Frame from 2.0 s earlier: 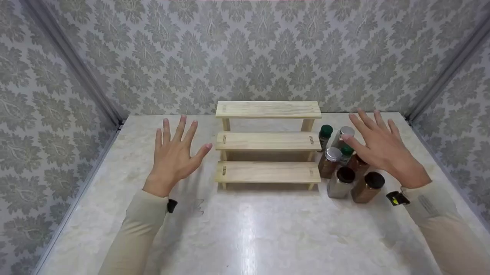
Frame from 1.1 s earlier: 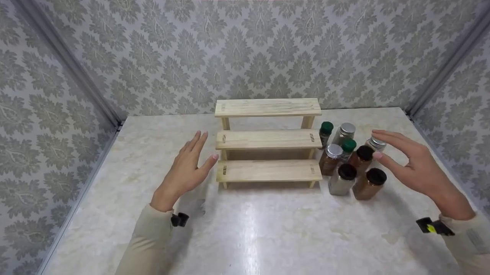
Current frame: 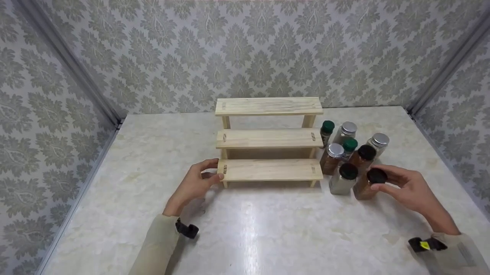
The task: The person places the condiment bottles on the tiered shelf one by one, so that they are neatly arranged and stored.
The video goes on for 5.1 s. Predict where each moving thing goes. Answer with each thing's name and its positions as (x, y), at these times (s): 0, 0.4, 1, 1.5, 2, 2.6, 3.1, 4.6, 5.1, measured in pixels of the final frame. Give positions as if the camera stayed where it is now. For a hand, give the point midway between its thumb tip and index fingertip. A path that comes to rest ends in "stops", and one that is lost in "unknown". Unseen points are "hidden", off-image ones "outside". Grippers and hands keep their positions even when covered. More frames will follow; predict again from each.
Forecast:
black-capped jar of orange-brown spice: (370, 185) (376, 178) (369, 152) (324, 121) (281, 101) (244, 91) (237, 91) stops
right hand: (368, 175) (375, 169) (367, 141) (319, 107) (272, 86) (233, 77) (226, 77) (322, 133) (345, 161)

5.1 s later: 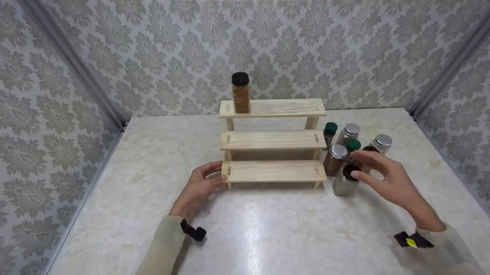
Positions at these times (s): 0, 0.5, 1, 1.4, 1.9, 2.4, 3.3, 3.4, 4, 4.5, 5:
black-capped jar of gray spice: (346, 181) (347, 180) (346, 181) (347, 180) (346, 171) (323, 139) (271, 96) (270, 95) (260, 92) stops
right hand: (348, 162) (348, 171) (345, 171) (347, 169) (346, 160) (322, 127) (265, 83) (263, 81) (252, 78) (257, 75) (284, 91)

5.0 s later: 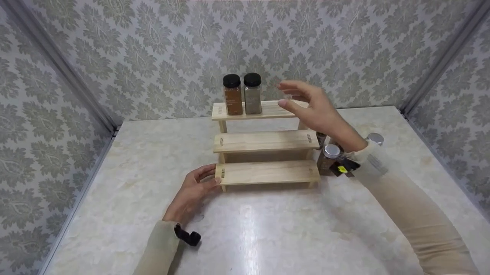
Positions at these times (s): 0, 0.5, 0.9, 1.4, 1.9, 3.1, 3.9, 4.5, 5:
black-capped jar of red spice: (358, 160) (358, 160) (358, 160) (355, 160) (354, 160) (367, 128) (316, 93) (289, 84) (276, 90)
right hand: (275, 92) (329, 114) (352, 136) (353, 148) (354, 149) (367, 114) (314, 77) (282, 67) (268, 73)

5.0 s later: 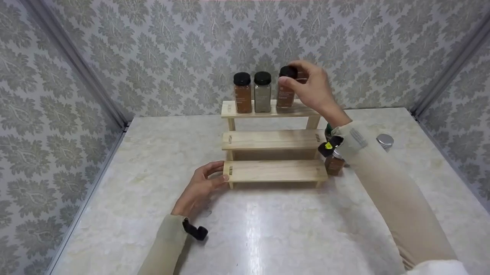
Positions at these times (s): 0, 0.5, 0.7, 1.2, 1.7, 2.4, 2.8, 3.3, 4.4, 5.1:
silver-capped jar of beige spice: (383, 144) (383, 144) (383, 144) (383, 144) (383, 144) (383, 144) (383, 144) (379, 150) (381, 133) (361, 97)
right hand: (279, 72) (276, 75) (277, 77) (282, 72) (323, 87) (372, 120) (375, 132) (374, 139) (380, 122) (358, 81)

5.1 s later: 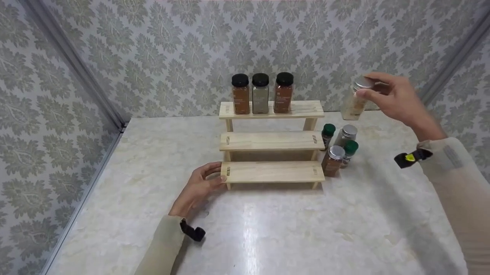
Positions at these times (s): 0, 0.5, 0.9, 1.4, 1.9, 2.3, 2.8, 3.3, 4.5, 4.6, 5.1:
silver-capped jar of beige spice: (358, 99) (324, 91) (308, 92) stops
green-capped bottle with white label: (348, 152) (348, 152) (348, 152) (348, 152) (348, 152) (348, 152) (348, 152) (348, 152) (359, 142) (361, 138) (347, 122)
right hand: (355, 83) (319, 76) (302, 78) (300, 78) (313, 77) (334, 100) (348, 127) (346, 143) (358, 132) (360, 128) (344, 112)

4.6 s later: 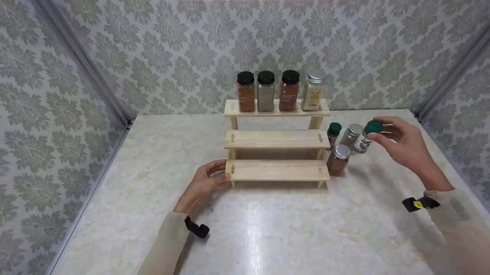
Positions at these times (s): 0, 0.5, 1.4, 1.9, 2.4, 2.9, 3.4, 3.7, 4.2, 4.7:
green-capped bottle with white label: (367, 137) (354, 120) (279, 117) (253, 121) (246, 124) stops
right hand: (366, 127) (350, 110) (274, 105) (246, 111) (239, 114) (238, 115) (262, 112) (291, 117) (327, 136) (335, 149)

